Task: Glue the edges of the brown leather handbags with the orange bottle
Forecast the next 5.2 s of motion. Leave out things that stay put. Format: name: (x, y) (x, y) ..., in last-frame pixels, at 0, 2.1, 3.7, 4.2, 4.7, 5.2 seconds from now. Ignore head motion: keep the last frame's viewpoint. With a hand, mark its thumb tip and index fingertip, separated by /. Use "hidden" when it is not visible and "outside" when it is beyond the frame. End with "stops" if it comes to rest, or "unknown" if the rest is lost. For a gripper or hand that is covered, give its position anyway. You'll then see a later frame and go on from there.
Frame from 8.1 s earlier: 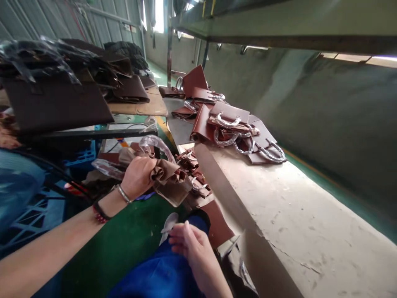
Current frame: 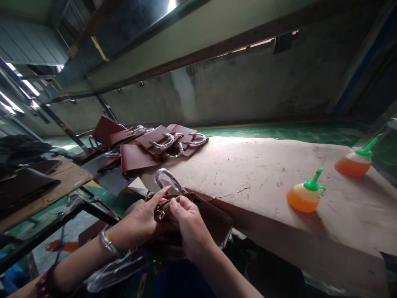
brown leather handbag with plastic-wrapped handles: (180, 232) (229, 216) hidden (222, 189) (216, 198) (207, 205)
right hand: (169, 197)/(164, 203) (265, 209)/(264, 205) unknown

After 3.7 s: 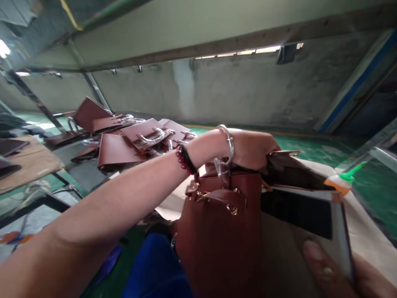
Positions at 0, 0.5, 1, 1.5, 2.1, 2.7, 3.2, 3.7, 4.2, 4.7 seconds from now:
brown leather handbag with plastic-wrapped handles: hidden (205, 196) (198, 206) (186, 213) (192, 221) (202, 214) (202, 214) (199, 225) stops
orange glue bottle with green nozzle: (285, 217) (285, 217) (285, 217) (285, 217) (285, 217) (282, 215) (300, 230) (296, 222) (292, 213) (290, 214)

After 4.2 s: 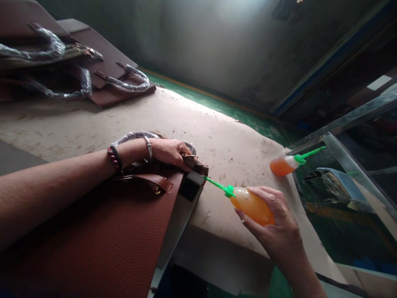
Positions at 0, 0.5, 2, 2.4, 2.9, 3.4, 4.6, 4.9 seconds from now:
orange glue bottle with green nozzle: (253, 206) (251, 207) (250, 203) (251, 205) (244, 220) (243, 217) (232, 252) (228, 264)
right hand: (242, 208)/(249, 192) (241, 207)/(246, 192) (241, 205)/(245, 190) (240, 207)/(244, 191) (234, 224)/(237, 203) (233, 226)/(235, 205) (226, 258)/(222, 232) (220, 273)/(217, 245)

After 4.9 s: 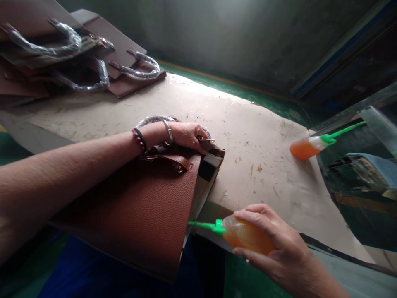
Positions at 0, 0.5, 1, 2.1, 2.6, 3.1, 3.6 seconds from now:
brown leather handbag with plastic-wrapped handles: (143, 203) (142, 199) (97, 198) (138, 128) stops
orange glue bottle with green nozzle: (247, 234) (247, 251) hidden (274, 177) (266, 175) (254, 178) (245, 178)
left hand: (207, 155)/(202, 153) (204, 150)/(196, 150) (157, 125)/(148, 131) (177, 69)/(197, 80) (183, 64)/(202, 75) (172, 60)/(201, 77) (169, 61)/(182, 79)
right hand: (239, 241)/(236, 217) (238, 262)/(235, 234) unknown

